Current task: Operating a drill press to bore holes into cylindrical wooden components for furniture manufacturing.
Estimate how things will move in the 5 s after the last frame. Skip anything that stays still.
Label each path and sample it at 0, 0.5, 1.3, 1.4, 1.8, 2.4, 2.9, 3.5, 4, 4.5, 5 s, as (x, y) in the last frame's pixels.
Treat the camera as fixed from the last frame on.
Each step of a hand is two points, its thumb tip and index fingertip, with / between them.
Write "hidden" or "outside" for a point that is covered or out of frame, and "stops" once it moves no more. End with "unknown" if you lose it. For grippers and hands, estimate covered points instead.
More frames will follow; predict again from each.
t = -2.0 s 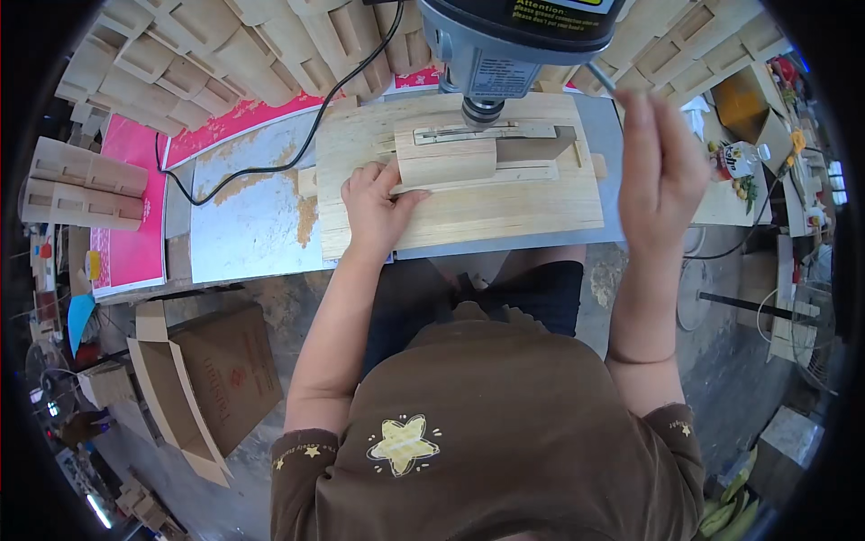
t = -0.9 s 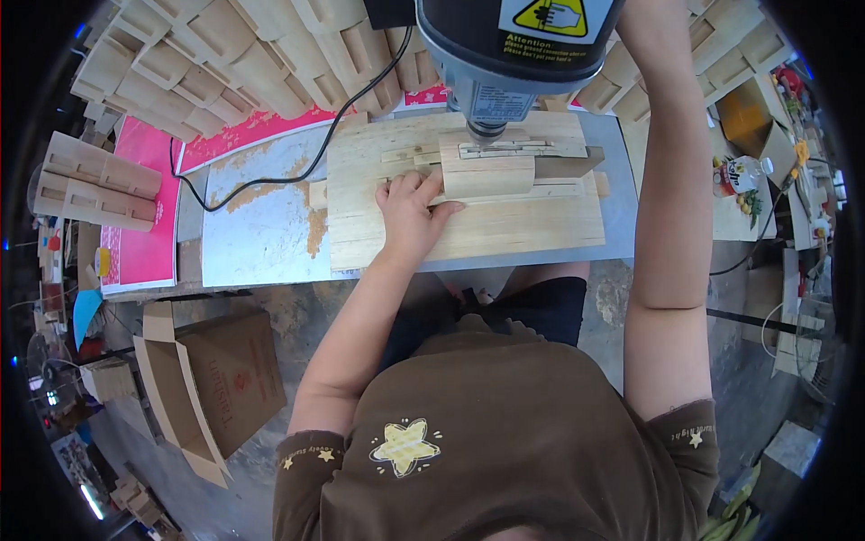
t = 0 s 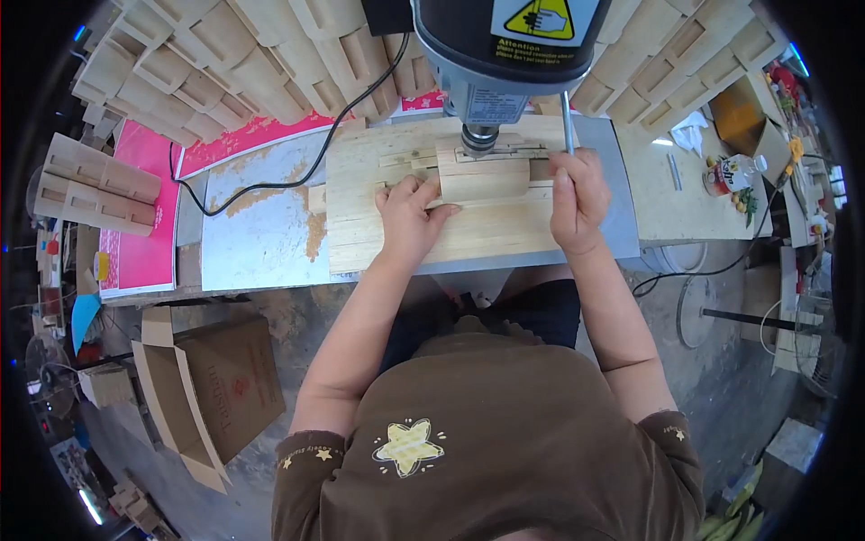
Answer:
grooved wooden cylinder: (482, 168) (486, 169) (323, 256) (346, 271) (384, 270) (469, 239) (475, 173) (456, 171) (454, 168) (462, 166) (491, 164)
wooden drilling jig: (532, 169) (537, 169) (467, 264) (468, 262) (478, 257) (519, 235) (523, 173) (508, 173) (507, 167) (517, 167) (541, 167)
drill press feed lever with red knob: (568, 128) outside hidden hidden hidden hidden hidden hidden (595, 103) (577, 121) outside
left hand: (452, 211)/(445, 180) (463, 210)/(449, 179) (281, 252)/(292, 257) (310, 261)/(316, 271) (354, 263)/(360, 278) (401, 239)/(420, 247) (461, 232)/(428, 182) (430, 218)/(414, 181) (427, 215)/(411, 182) (436, 214)/(422, 182) (461, 210)/(449, 177)
right hand: (555, 169)/(551, 157) outside (512, 254)/(517, 227) (508, 255)/(515, 228) (518, 247)/(525, 221) (529, 240)/(533, 212) (532, 182)/(536, 145) (663, 2)/outside (628, 111)/(615, 113) (566, 168)/(563, 148) outside

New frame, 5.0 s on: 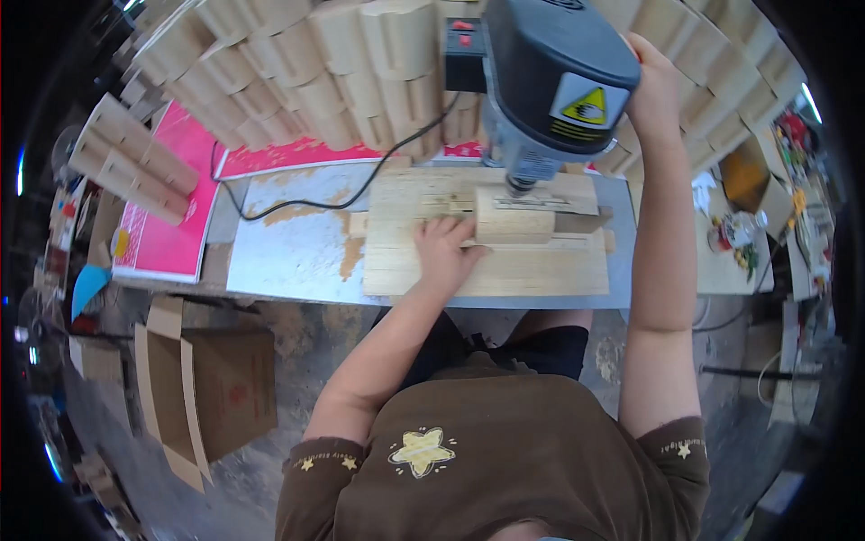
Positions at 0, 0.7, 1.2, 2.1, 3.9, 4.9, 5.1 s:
grooved wooden cylinder: (515, 215) (513, 217) (526, 212) (447, 236) (188, 207) (187, 184) (187, 184)
grooved wooden cylinder: (401, 38) (401, 38) (401, 38) (401, 38) (401, 38) (401, 38) outside
wooden drilling jig: (558, 220) (556, 221) (574, 212) (538, 245) (556, 273) (541, 266) (537, 263)
drill press feed lever with red knob: (630, 61) (600, 187) (639, 150) hidden hidden hidden (631, 64)
left hand: (484, 254)/(477, 223) (484, 251)/(479, 221) (496, 249)/(485, 229) (443, 268)/(429, 237) (206, 208)/(186, 216) (236, 63)/(211, 61) (314, 5)/(240, 7)
right hand: (619, 41)/(617, 45) (582, 221)/(578, 216) (662, 130)/(657, 119) (585, 247)/(581, 229) (611, 287)/(615, 271) (591, 291)/(598, 275) (587, 288)/(594, 269)

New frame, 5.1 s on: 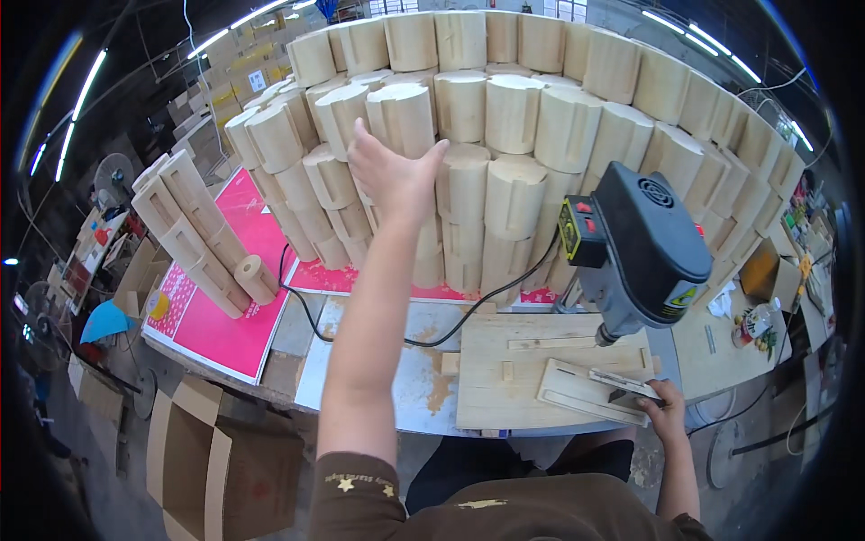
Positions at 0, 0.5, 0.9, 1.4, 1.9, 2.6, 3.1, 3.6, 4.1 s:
grooved wooden cylinder: (401, 119) (403, 130) (534, 387) (541, 412) (571, 399) (570, 355) (565, 354) (558, 355) (556, 353)
wooden drilling jig: (599, 391) (592, 390) (583, 395) (593, 402) (602, 395) (606, 355) (604, 356) (594, 355) (592, 354)
drill press feed lever with red knob: (699, 233) (699, 233) (699, 233) (699, 233) hidden hidden hidden (682, 293) (653, 322)
left hand: (437, 145)/(366, 123) (437, 164)/(353, 140) (509, 413)/(516, 355) (512, 434)/(550, 390) (561, 433)/(533, 391) (543, 388)/(535, 358) (535, 390)/(531, 359) (529, 389)/(526, 360) (528, 387)/(523, 366)
right hand: (640, 405)/(646, 389) (630, 401)/(639, 385) (627, 393)/(630, 374) (629, 390)/(625, 374) (616, 399)/(642, 360) (605, 366)/(642, 342) (715, 283)/(735, 254) (696, 276)/(690, 267) (638, 351)/(643, 336)

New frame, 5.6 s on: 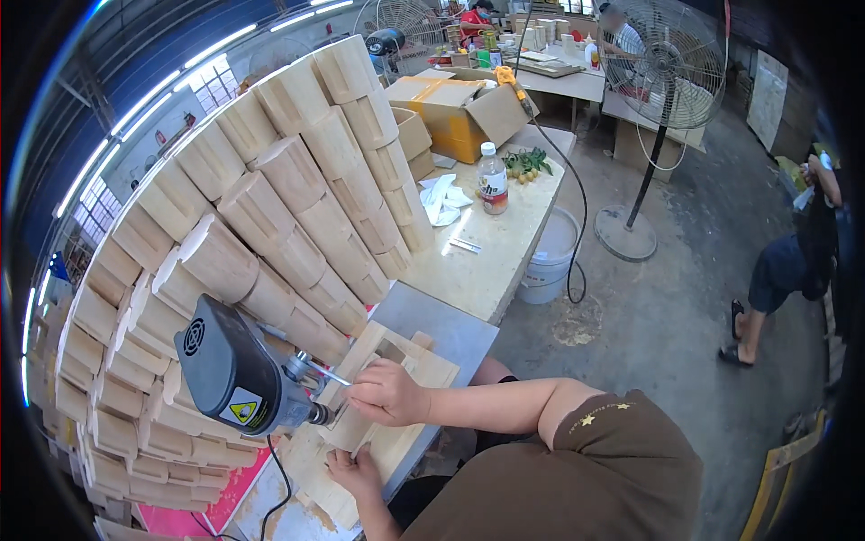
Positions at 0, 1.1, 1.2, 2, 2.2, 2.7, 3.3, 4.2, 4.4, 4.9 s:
grooved wooden cylinder: (346, 422) (359, 401) (358, 402) (365, 492) (366, 492) outside (352, 500) (371, 447) (368, 432) (347, 417)
wooden drilling jig: (372, 379) (375, 375) (377, 376) (406, 439) (408, 438) (403, 463) (397, 441) (399, 414) (392, 407) (365, 393)
drill press feed lever with red knob: (328, 373) (280, 250) (280, 250) hidden hidden hidden hidden hidden hidden hidden
left hand: (367, 449)/(352, 439) (371, 430)/(347, 423) (370, 433)/(347, 427) (343, 500)/(356, 510) (345, 498)/(358, 508) outside (343, 515)/(341, 519) (355, 480)/(357, 471) (396, 469)/(355, 462) (371, 454)/(335, 445)
right hand: (352, 401)/(346, 394) (365, 362)/(356, 348) (384, 369)/(371, 356) (420, 405)/(404, 397) (423, 404)/(406, 396) (445, 432)/(423, 437) (421, 407)/(402, 403) (410, 403)/(389, 394) (408, 390)/(386, 379) (376, 384)/(352, 369)

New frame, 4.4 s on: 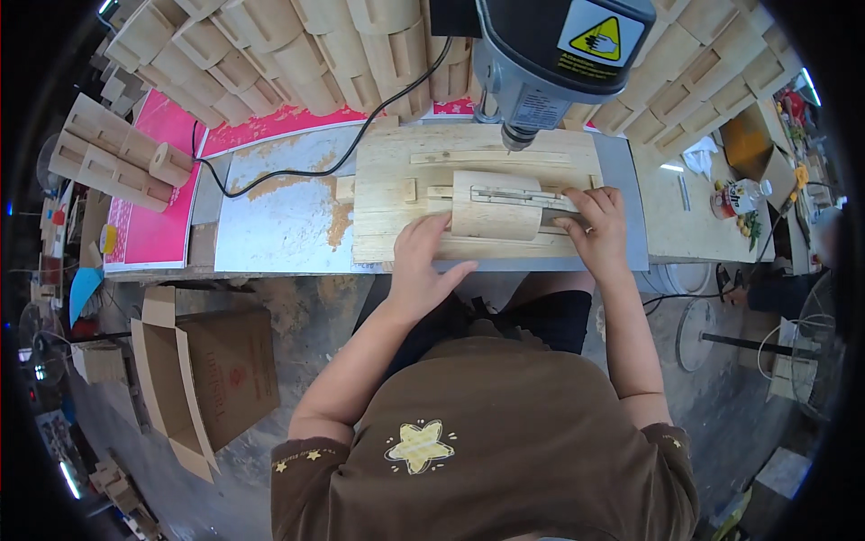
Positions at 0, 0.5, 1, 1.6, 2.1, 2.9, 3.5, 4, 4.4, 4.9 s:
grooved wooden cylinder: (496, 206) (480, 171) (477, 172) (472, 174) (470, 177) (504, 176) (462, 174) (475, 172) (448, 184) (322, 245)
wooden drilling jig: (543, 214) (528, 175) (528, 177) (523, 176) (522, 178) (554, 179) (557, 156) (526, 169) (517, 182) (489, 281)
drill press feed lever with red knob: hidden hidden (634, 30) (599, 132) (606, 117) (603, 131) (606, 103) (627, 32) stops
left hand: (470, 262)/(448, 215) (454, 221)/(437, 179) (450, 216)/(443, 180) (442, 211)/(441, 187) (442, 214)/(439, 190) (473, 212)/(468, 183) (453, 207)/(450, 186) (466, 203)/(460, 177) (426, 211)/(425, 189) (286, 240)/(292, 229)
right hand: (562, 219)/(568, 191) (543, 180)/(548, 147) outside (592, 174)/(593, 160) (616, 135)/(618, 131) (601, 179)/(598, 167) (585, 113)/(602, 121) (565, 94)/(568, 68) (540, 190)/(544, 168) (546, 264)/(545, 239)

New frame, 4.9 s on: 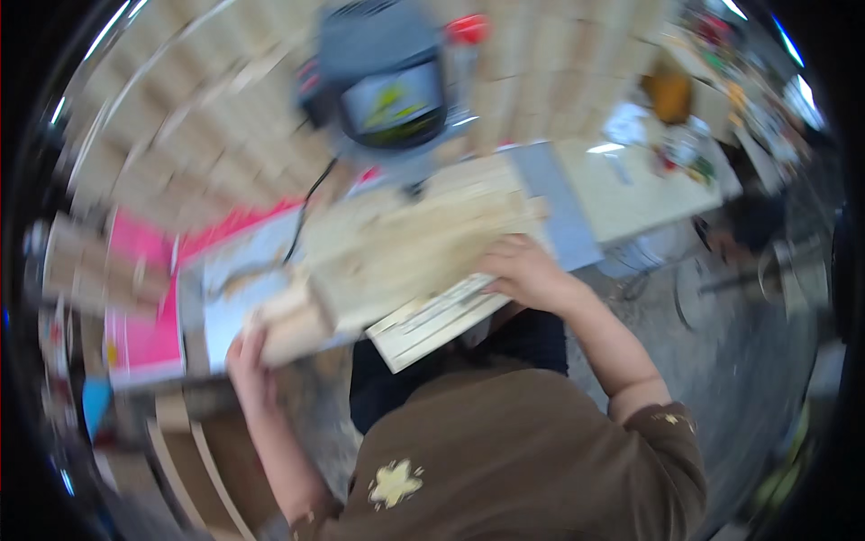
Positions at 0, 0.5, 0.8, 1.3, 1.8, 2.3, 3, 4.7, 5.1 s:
grooved wooden cylinder: (291, 325) (327, 316) (372, 308) (421, 272) (411, 224) (407, 228) (406, 228) (431, 220) (436, 217)
wooden drilling jig: (439, 319) (426, 279) (437, 286) (468, 258) (454, 213) (451, 216) (450, 215) (475, 209) (481, 204)
drill press feed lever with red knob: (465, 49) hidden hidden hidden hidden hidden (482, 155) (476, 158) hidden
left hand: (258, 326)/(262, 316) (291, 310)/(300, 330) (323, 299)/(334, 328) (376, 282)/(390, 288) (406, 270)/(377, 237) (396, 270)/(379, 243) (390, 267)/(380, 249) (418, 261)/(404, 233) (426, 254)/(409, 231)
right hand: (488, 289)/(479, 267) (488, 263)/(478, 242) (491, 268)/(480, 247) (484, 256)/(477, 234) (471, 211)/(463, 186) (502, 16)/outside (492, 192)/(488, 184) (479, 198)/(478, 197) (461, 9)/(469, 26)

